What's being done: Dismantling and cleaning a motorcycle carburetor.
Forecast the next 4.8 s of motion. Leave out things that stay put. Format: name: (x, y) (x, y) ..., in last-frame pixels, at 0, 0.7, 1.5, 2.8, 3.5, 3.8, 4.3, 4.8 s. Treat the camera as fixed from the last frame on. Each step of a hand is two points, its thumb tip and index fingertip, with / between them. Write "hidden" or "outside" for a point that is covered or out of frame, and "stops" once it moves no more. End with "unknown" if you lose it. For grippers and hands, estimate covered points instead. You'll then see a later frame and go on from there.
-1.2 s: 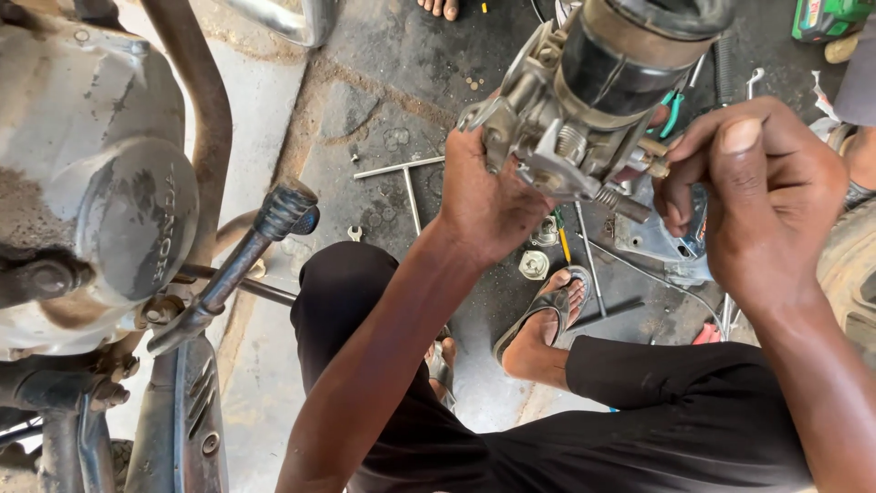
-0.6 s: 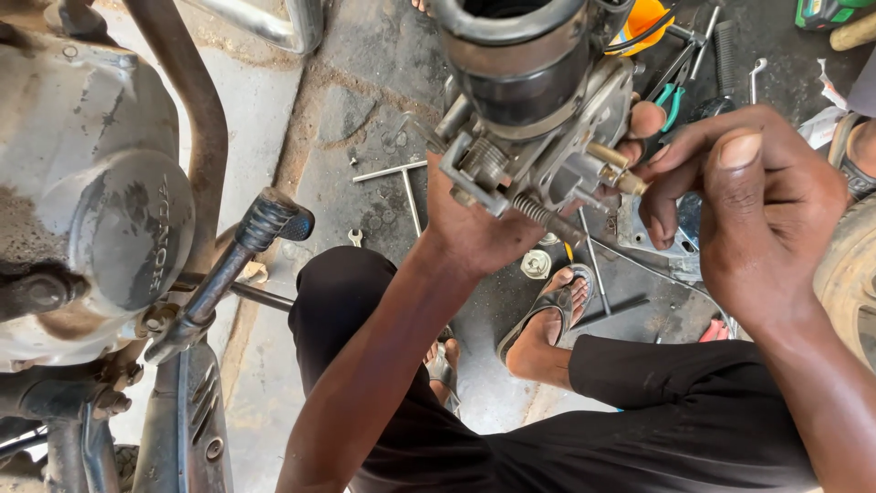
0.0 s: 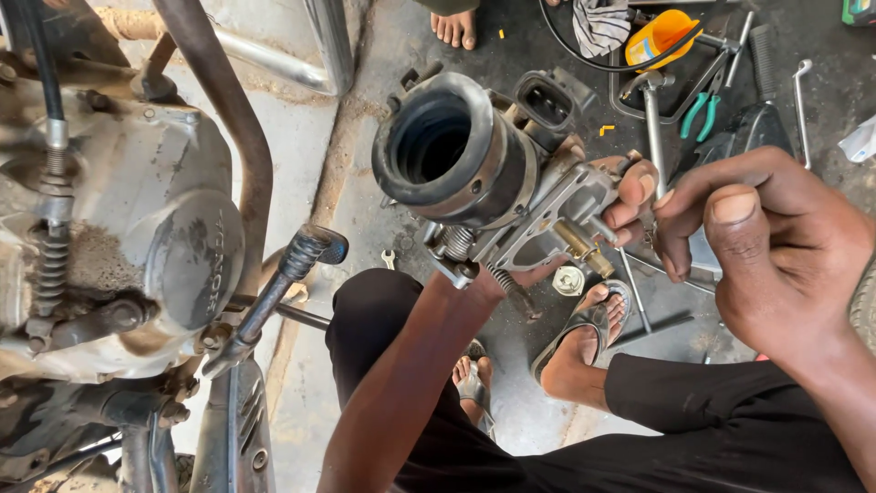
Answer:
metal carburetor with black rubber intake boot: (506, 185) (483, 176) (512, 152) (561, 127) (577, 113) (603, 131) (563, 134) (600, 138)
green and yellow screwdriver: (597, 252) (597, 252) (597, 252) (597, 252) (705, 201) (738, 240) (710, 262) (705, 215)
left hand: (510, 213)/(542, 205) (481, 176)/(541, 161) (504, 149)/(597, 159) (495, 93)/(532, 91) (519, 93)/(549, 73) (499, 90)/(562, 69) (447, 105)/(514, 90) (457, 113)/(518, 100)
right hand: (727, 207)/(681, 197) (793, 160)/(783, 102) (620, 282)/(731, 95) (633, 176)/(637, 178) (745, 168)/(744, 172) (801, 214)/(773, 219) (752, 209)/(725, 219) (824, 120)/(775, 138)

